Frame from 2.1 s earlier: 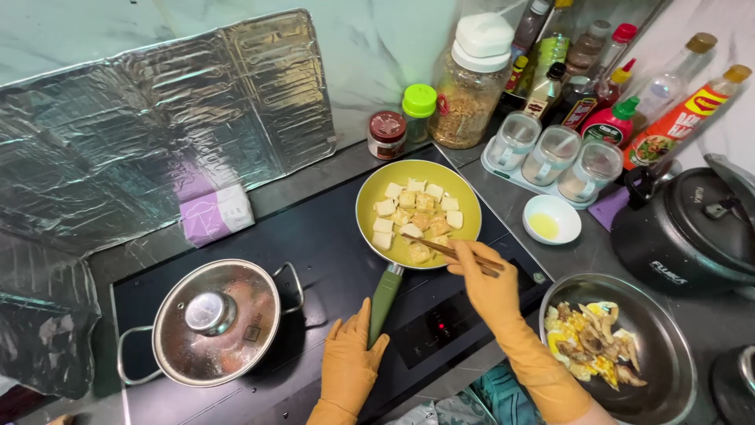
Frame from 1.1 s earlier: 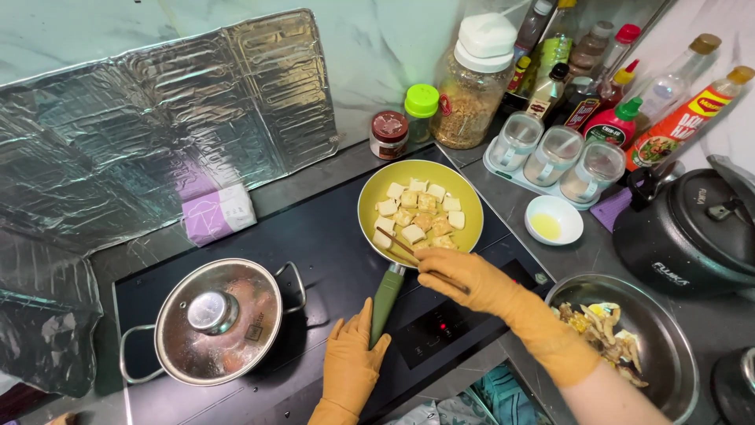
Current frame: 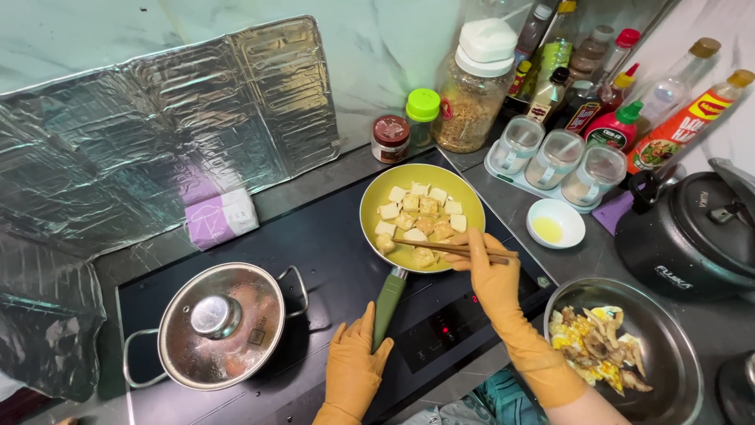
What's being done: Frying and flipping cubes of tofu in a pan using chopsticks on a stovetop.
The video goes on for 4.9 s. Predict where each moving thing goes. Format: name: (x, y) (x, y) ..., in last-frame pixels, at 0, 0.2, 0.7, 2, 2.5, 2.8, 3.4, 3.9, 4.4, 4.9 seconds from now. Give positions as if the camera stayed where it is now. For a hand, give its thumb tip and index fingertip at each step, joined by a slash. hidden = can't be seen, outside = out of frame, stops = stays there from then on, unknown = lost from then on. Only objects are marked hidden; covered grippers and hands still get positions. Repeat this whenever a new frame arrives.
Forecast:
wooden chopsticks: (454, 249) (454, 249) (456, 248) (438, 239) (424, 235) (414, 235) (439, 229) (412, 247) (425, 240) (446, 236)
tofu cube: (385, 228) (385, 228) (385, 228) (371, 212) (378, 219) (378, 219) (378, 219) (376, 222) (374, 214) (381, 232)
right hand: (470, 231)/(453, 244) (456, 240)/(455, 241) (460, 238)/(455, 242) (454, 236)/(448, 227) (424, 247)/(415, 240) (411, 245)/(407, 240) (463, 219)/(445, 223) (411, 261)/(406, 254) (434, 238)/(426, 240) (454, 232)/(447, 228)

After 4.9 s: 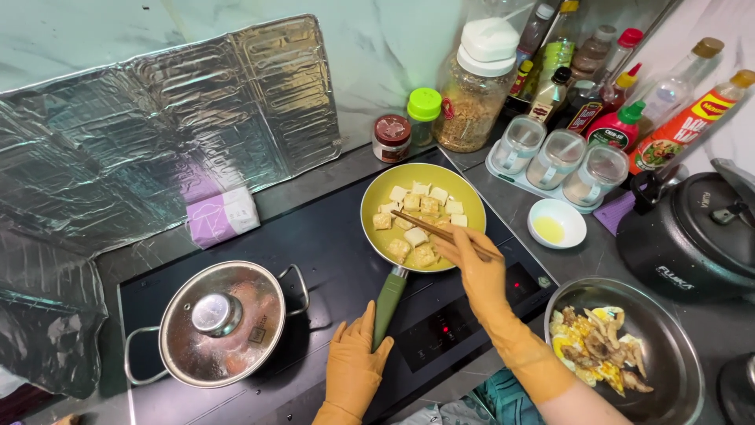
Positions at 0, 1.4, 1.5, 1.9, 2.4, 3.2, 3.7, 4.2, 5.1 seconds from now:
wooden chopsticks: (446, 235) (428, 204) (446, 197) (448, 209) (440, 206) (426, 224) (422, 225) (434, 211) (420, 210)
right hand: (454, 230)/(447, 227) (427, 197)/(422, 200) (449, 190)/(439, 193) (449, 200)/(445, 211) (440, 199)/(438, 203) (428, 227)/(424, 218) (425, 230)/(421, 225) (439, 206)/(433, 206) (416, 198)/(415, 206)

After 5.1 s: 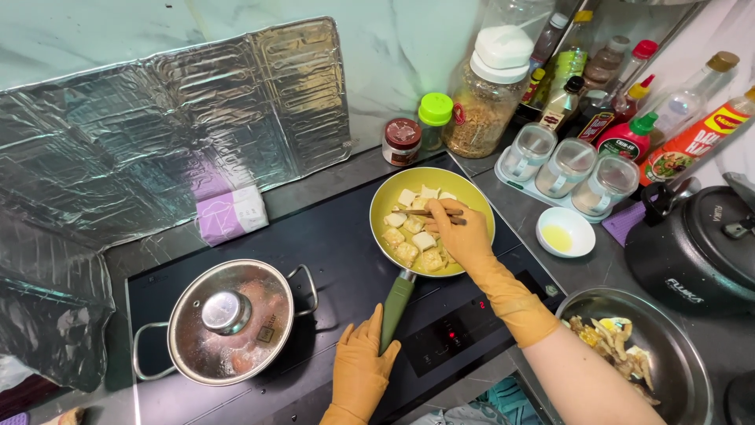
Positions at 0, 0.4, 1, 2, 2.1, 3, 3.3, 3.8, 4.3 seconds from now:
wooden chopsticks: (433, 215) (441, 217) (434, 238) (442, 204) (441, 204) (437, 229) (433, 232) (428, 243) (469, 229)
right hand: (430, 203)/(427, 211) (440, 207)/(436, 213) (432, 245)/(428, 238) (453, 191)/(447, 197) (452, 189)/(445, 196) (436, 232)/(433, 223) (427, 234)/(423, 231) (422, 253)/(418, 242) (487, 223)/(482, 228)

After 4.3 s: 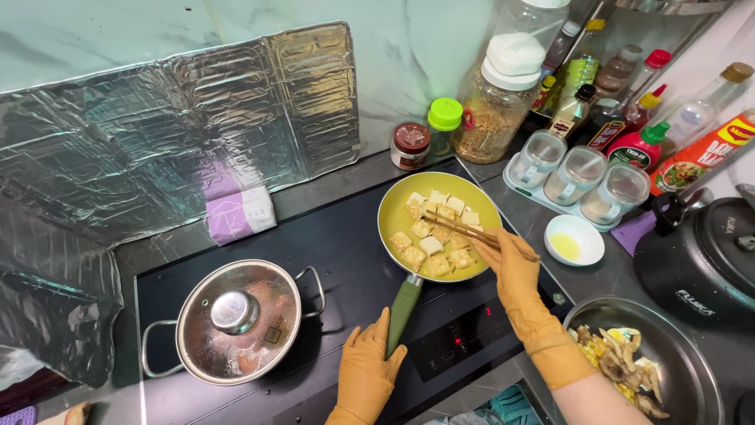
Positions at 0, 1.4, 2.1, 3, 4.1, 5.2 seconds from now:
wooden chopsticks: (478, 234) (441, 225) (442, 230) (430, 238) (430, 237) (456, 225)
tofu cube: (415, 209) (415, 209) (407, 205) (403, 206) (407, 203) (401, 215)
right hand: (496, 228)/(490, 234) (436, 238)/(437, 238) (439, 241)/(433, 231) (429, 254)/(418, 239) (425, 248)/(416, 235) (453, 220)/(452, 219)

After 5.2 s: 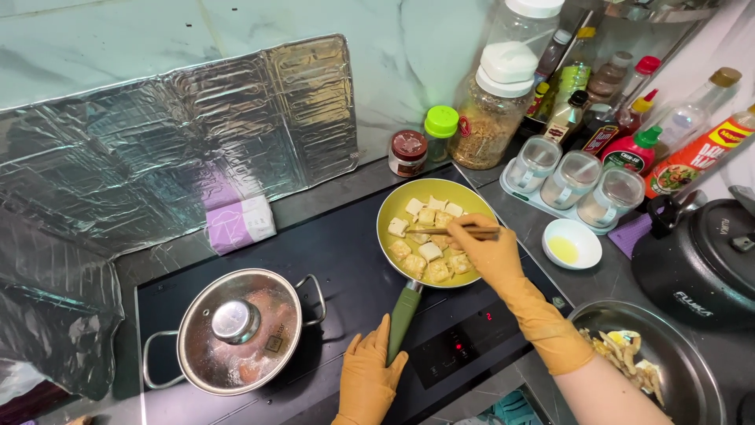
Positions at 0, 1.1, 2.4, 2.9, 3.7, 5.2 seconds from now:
wooden chopsticks: (453, 231) (427, 242) (435, 237) (435, 247) (441, 229) (482, 229)
right hand: (449, 227)/(449, 226) (417, 239)/(438, 250) (425, 247)/(424, 244) (426, 251)/(429, 255) (435, 235)/(430, 228) (486, 219)/(481, 222)

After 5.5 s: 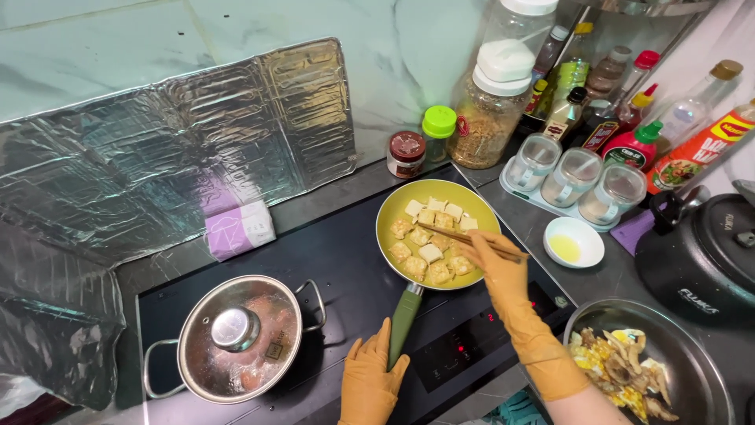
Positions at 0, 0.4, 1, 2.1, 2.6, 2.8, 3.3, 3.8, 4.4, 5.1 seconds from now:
wooden chopsticks: (472, 241) (449, 246) (447, 241) (455, 228) (440, 239) (439, 239) (436, 223) (431, 202) (437, 216) (454, 219)
right hand: (473, 237)/(471, 233) (446, 249)/(439, 239) (440, 248)/(436, 237) (449, 222)/(449, 223) (431, 245)/(428, 241) (432, 244)/(429, 241) (423, 225)/(423, 224) (419, 197)/(422, 205) (425, 217)/(423, 216) (451, 217)/(447, 221)

